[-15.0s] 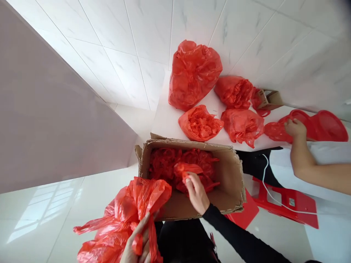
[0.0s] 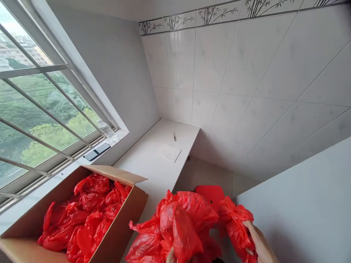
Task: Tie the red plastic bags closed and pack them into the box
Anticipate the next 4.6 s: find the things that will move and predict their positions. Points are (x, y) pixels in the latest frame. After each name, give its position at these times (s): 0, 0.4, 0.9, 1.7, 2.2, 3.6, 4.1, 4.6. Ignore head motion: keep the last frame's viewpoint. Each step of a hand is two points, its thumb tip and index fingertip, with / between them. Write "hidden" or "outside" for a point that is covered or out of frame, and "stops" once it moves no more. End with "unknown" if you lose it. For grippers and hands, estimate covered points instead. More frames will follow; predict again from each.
large bunch of tied red plastic bags: hidden (167, 155) (153, 123) (152, 121) (154, 120) (154, 120) (154, 120) hidden
small bunch of tied red plastic bags: (237, 225) hidden hidden (175, 123) (174, 116) hidden hidden hidden

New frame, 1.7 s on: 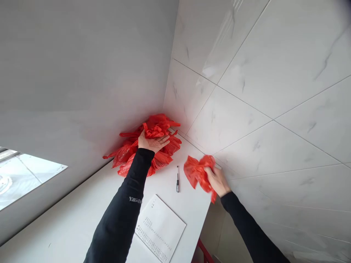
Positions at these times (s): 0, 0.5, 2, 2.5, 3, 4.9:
large bunch of tied red plastic bags: (147, 146) (153, 152) (153, 152) (153, 152) hidden hidden
small bunch of tied red plastic bags: (200, 173) (198, 150) hidden hidden hidden hidden
right hand: (204, 166)/(204, 175) outside unknown

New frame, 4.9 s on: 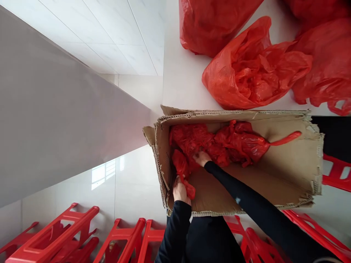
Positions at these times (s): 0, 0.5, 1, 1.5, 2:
small bunch of tied red plastic bags: (182, 169) (184, 167) (186, 168) (190, 163) (188, 161)
left hand: (178, 173)/(184, 175) (182, 166)/(188, 175) (188, 171)/(188, 177) (198, 168)/(198, 178) (194, 166)/(192, 177)
right hand: (190, 155)/(192, 154) (191, 162)/(192, 163) (219, 148)/(220, 146) (225, 163)/(221, 163) (235, 142)/(237, 135)

